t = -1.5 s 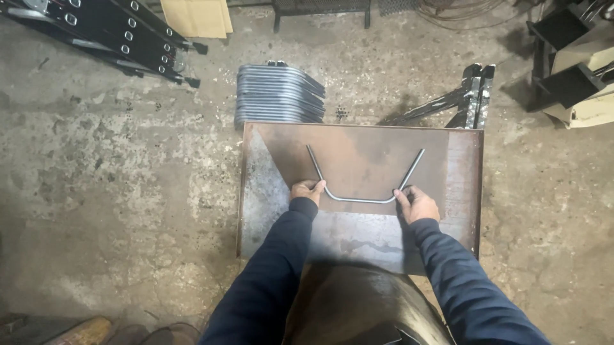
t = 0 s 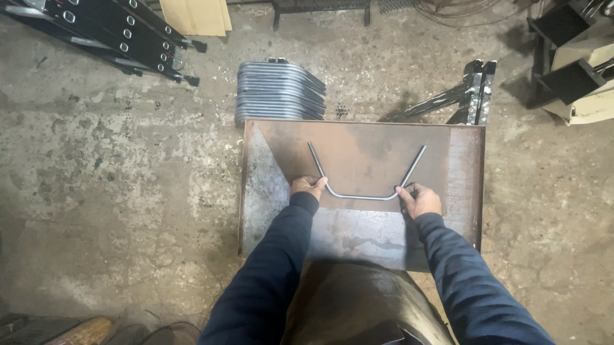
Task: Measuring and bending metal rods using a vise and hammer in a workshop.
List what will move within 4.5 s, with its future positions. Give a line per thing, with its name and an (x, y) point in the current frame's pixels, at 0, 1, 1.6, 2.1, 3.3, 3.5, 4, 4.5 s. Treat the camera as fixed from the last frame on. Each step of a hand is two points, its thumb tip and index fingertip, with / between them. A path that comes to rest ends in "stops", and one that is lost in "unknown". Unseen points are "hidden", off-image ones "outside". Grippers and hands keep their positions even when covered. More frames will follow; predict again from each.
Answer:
U-shaped bent metal rod: (363, 197) (362, 198) (367, 213) outside outside outside outside outside
left hand: (326, 179)/(321, 183) (333, 186)/(320, 189) (332, 209)/(332, 213) outside outside outside outside outside
right hand: (397, 189)/(403, 198) (396, 192)/(407, 196) (395, 203)/(392, 205) outside outside outside outside outside

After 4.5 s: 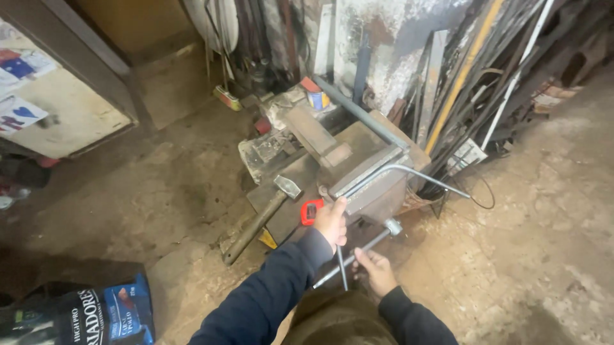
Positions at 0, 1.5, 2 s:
steel vise handle: (352, 258) (390, 233) (361, 247)
right hand: (356, 256)/(351, 262) (388, 233)/(391, 227) (341, 276)/(336, 268)

